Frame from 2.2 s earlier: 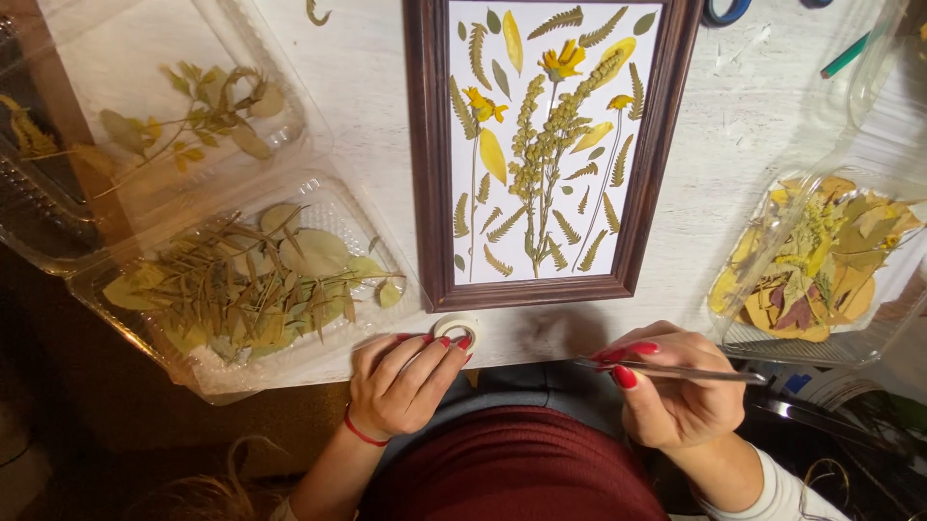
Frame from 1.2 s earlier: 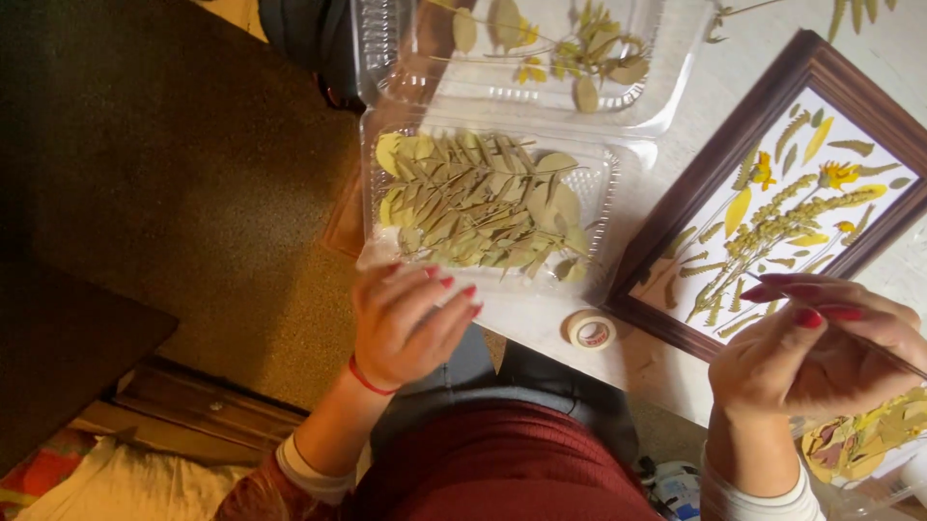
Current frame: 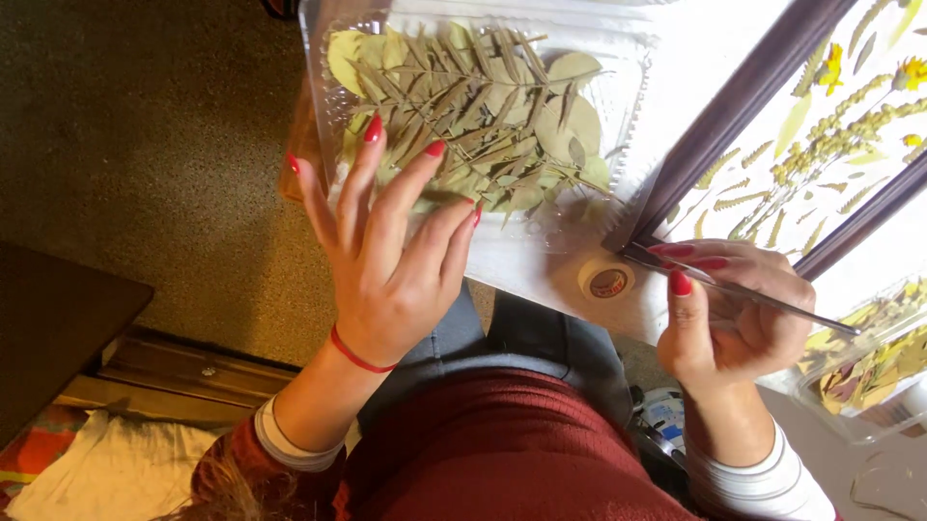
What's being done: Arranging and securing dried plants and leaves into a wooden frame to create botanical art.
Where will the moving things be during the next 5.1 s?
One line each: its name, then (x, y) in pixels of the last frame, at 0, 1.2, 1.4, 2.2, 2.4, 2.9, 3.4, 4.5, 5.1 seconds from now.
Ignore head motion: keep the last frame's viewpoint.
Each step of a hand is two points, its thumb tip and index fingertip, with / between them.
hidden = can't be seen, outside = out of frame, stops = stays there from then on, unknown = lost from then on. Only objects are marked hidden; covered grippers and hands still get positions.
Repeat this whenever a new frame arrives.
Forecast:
metal tweezers: (739, 291) (736, 302) (708, 284) (745, 260) (773, 253) (871, 236) (801, 230) (816, 272) (861, 196)
small two-leaf green sprig: hidden hidden hidden (732, 312) (763, 313) (680, 221) (682, 216) (680, 224) (533, 163)
left hand: (475, 212)/(463, 211) (476, 201)/(466, 208) (499, 191)/(481, 193) (665, 317)/(647, 309) (709, 279)/(697, 281) (646, 249)/(641, 239) (653, 236)/(646, 229) (651, 236)/(639, 232) (514, 166)/(502, 156)
right hand: (689, 267)/(737, 267) (667, 284)/(713, 275) (649, 285)/(685, 272) (704, 278)/(708, 255) (757, 273)/(740, 252) (836, 258)/(813, 239) (751, 231)/(771, 226) (754, 239)/(812, 253) (797, 189)/(851, 173)

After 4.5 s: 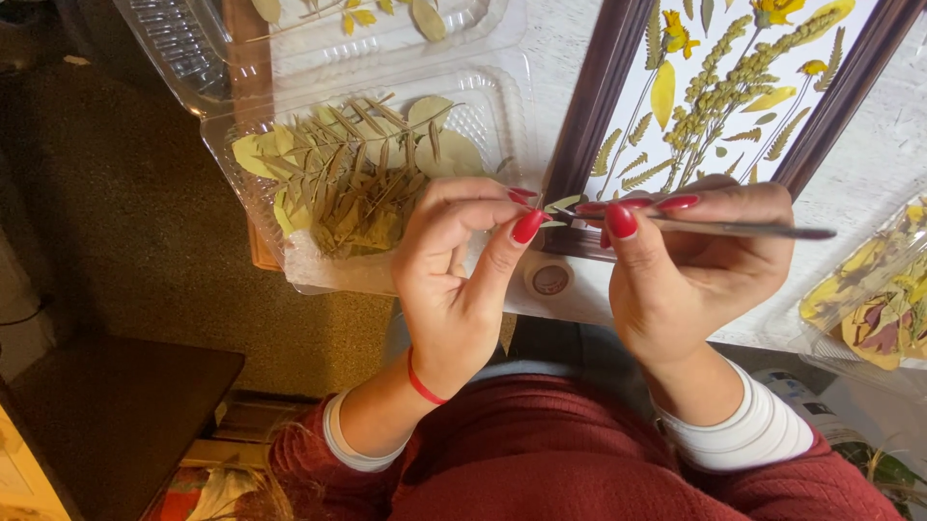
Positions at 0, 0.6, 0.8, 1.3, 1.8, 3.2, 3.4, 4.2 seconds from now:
metal tweezers: (695, 227) (722, 149) (698, 139) (508, 127) (493, 118) (768, 150) (846, 106) outside
small two-leaf green sprig: (558, 210) (416, 187) hidden hidden hidden hidden hidden hidden
left hand: (528, 225)/(520, 224) (401, 193)/(388, 187) (392, 192)/(379, 190) (407, 197)/(390, 192) (467, 241)/(462, 221) (563, 164)/(632, 142) (642, 151)/(677, 124) (644, 100)/(662, 54)
right hand: (633, 209)/(692, 210) (664, 155)/(710, 130) (635, 149)/(679, 134) (486, 151)/(491, 131) (483, 142)/(494, 123) (724, 172)/(748, 155) (800, 131)/(823, 111) outside

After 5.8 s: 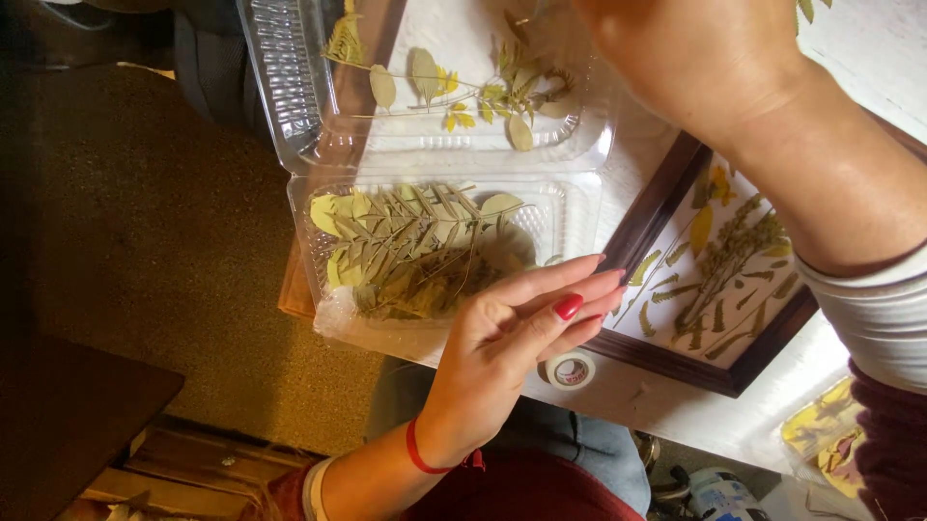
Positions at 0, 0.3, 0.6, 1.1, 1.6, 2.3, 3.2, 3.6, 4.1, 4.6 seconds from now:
metal tweezers: hidden hidden (831, 244) (818, 279) (825, 285) (801, 338) (863, 320) (854, 314) (848, 310) (842, 301)
small oval green leaf: hidden (588, 286) (667, 306) (733, 340) (731, 317) (750, 293) (751, 319) (742, 316) (742, 317) (747, 294)
left hand: (564, 305)/(593, 259) (530, 261)/(598, 242) (566, 243)/(663, 255) (671, 263)/(712, 295) (666, 263)/(705, 279) (716, 307)/(710, 260) (710, 317)/(721, 276) (705, 317)/(715, 281) (702, 318)/(710, 284) (708, 308)/(719, 265)

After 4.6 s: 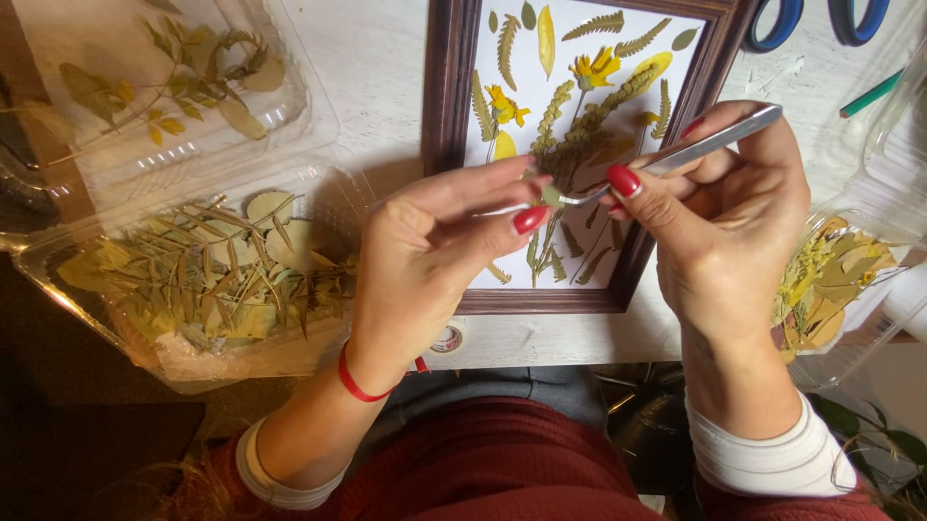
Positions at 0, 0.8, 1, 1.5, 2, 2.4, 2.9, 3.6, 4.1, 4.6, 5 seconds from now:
white tape roll: (446, 339) (446, 339) (446, 339) (446, 339) (446, 339) (446, 339) (476, 297) (474, 351) (482, 454) (562, 457) (557, 461)
metal tweezers: (672, 159) (662, 73) (659, 77) (660, 79) (680, 87) (918, 183) (693, 448) (765, 289) (733, 311) (787, 451) (787, 451)
small oval green leaf: (550, 194) hidden hidden hidden hidden (573, 116) stops
left hand: (520, 224)/(525, 168) (520, 124)/(579, 43) (517, 117)/(572, 31) (520, 115)/(576, 40) (523, 115)/(568, 53) (474, 265)/(486, 239) (478, 360)/(484, 345) (481, 440)/(474, 428) outside outside outside
right hand: (631, 170)/(692, 131) (609, 75)/(669, 64) (606, 76)/(668, 67) (610, 78)/(668, 75) (636, 89)/(692, 83) (877, 174)/(921, 165) (651, 438)/(674, 409) (727, 304)/(763, 282) (708, 321)/(757, 294) outside outside/(600, 513)

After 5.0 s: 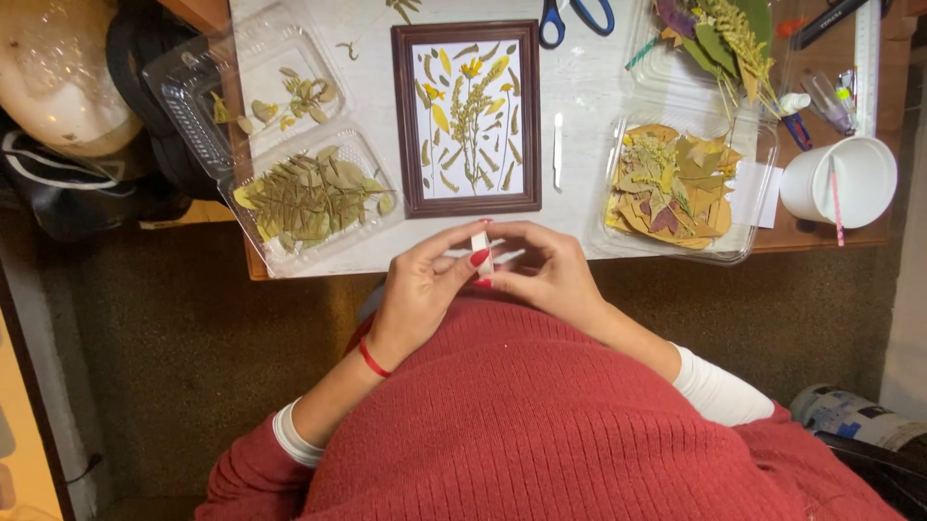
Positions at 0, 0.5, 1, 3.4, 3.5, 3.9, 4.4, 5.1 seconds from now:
blue and black scissors: (571, 9) hidden hidden hidden hidden (546, 197) (503, 189) (506, 228)
left hand: (481, 262)/(488, 223) (491, 271)/(483, 218) (487, 271)/(483, 226) (470, 270)/(460, 225) (470, 270)/(461, 224) (476, 275)/(471, 230) (477, 275)/(473, 228) (462, 275)/(464, 229)
right hand: (488, 279)/(488, 231) (500, 271)/(499, 219) (507, 268)/(512, 239) unknown

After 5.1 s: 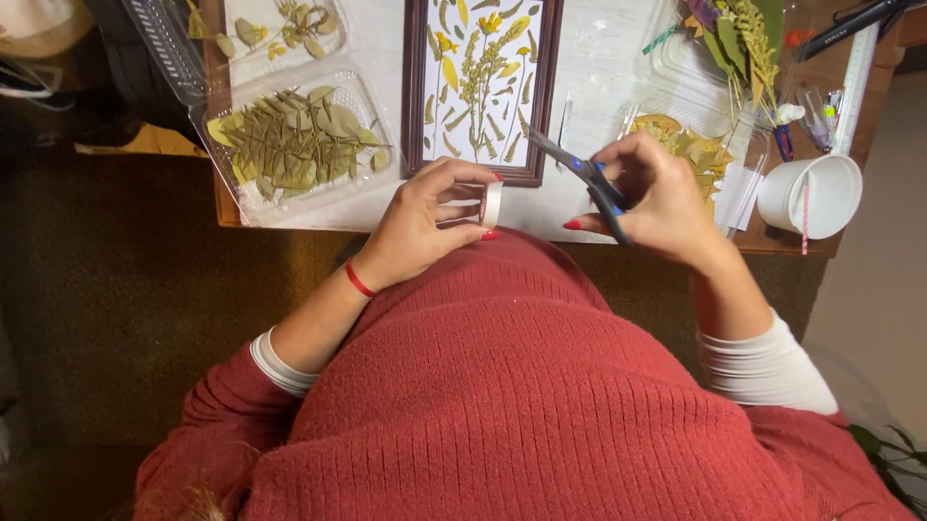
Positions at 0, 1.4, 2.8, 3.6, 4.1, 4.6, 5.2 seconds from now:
white tape roll: (491, 204) (489, 211) (491, 210) (492, 206) (475, 172) outside outside
blue and black scissors: (582, 171) (577, 193) (579, 197) (579, 193) (592, 173) (633, 6) outside
left hand: (487, 232)/(497, 182) (485, 238)/(497, 189) (487, 237)/(498, 187) (488, 236)/(499, 175) (474, 202)/(474, 124) outside outside
right hand: (576, 218)/(602, 158) (590, 227)/(594, 183) (598, 225)/(599, 186) (591, 231)/(600, 185) (591, 224)/(603, 173) (607, 39)/(647, 15) (604, 33)/(632, 11)

